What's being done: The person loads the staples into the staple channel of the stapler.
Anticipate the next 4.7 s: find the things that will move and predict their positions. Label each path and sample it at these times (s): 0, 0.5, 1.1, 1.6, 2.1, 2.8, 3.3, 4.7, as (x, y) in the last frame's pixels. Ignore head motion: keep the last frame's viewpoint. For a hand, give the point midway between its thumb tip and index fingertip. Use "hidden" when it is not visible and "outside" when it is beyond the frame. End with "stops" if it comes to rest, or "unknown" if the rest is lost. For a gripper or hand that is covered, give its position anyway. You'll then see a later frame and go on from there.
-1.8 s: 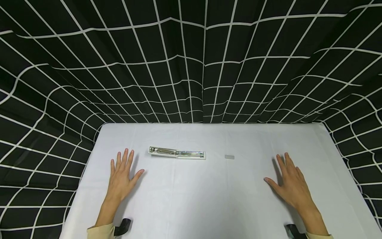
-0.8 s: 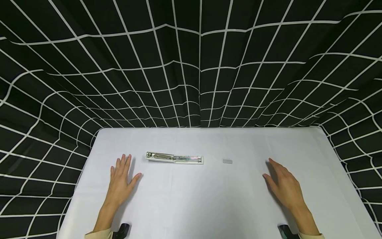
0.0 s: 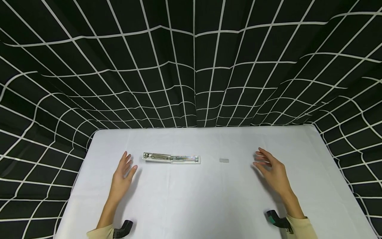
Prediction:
strip of silver staples: (224, 160) (224, 160) (224, 160) (224, 160) (224, 160) (224, 159) (220, 156) (193, 155)
left hand: (135, 159) (137, 157) (144, 155) (146, 155) stops
right hand: (260, 156) (248, 159) (235, 160) (232, 160) (230, 160) (230, 158) (225, 155) (198, 154)

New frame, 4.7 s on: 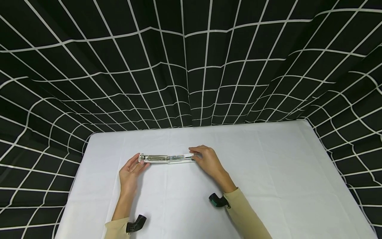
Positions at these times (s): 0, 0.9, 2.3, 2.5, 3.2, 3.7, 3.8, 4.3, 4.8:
left hand: (144, 158) (145, 158) (145, 158) (145, 158) (145, 157) (148, 155) (148, 155) (153, 154) (161, 152)

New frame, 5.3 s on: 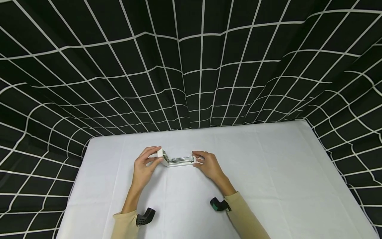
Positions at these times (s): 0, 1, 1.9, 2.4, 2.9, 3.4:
white stapler: (174, 159) (179, 159) (183, 159) (186, 159) stops
left hand: (165, 154) (173, 151) (190, 155) (196, 157) stops

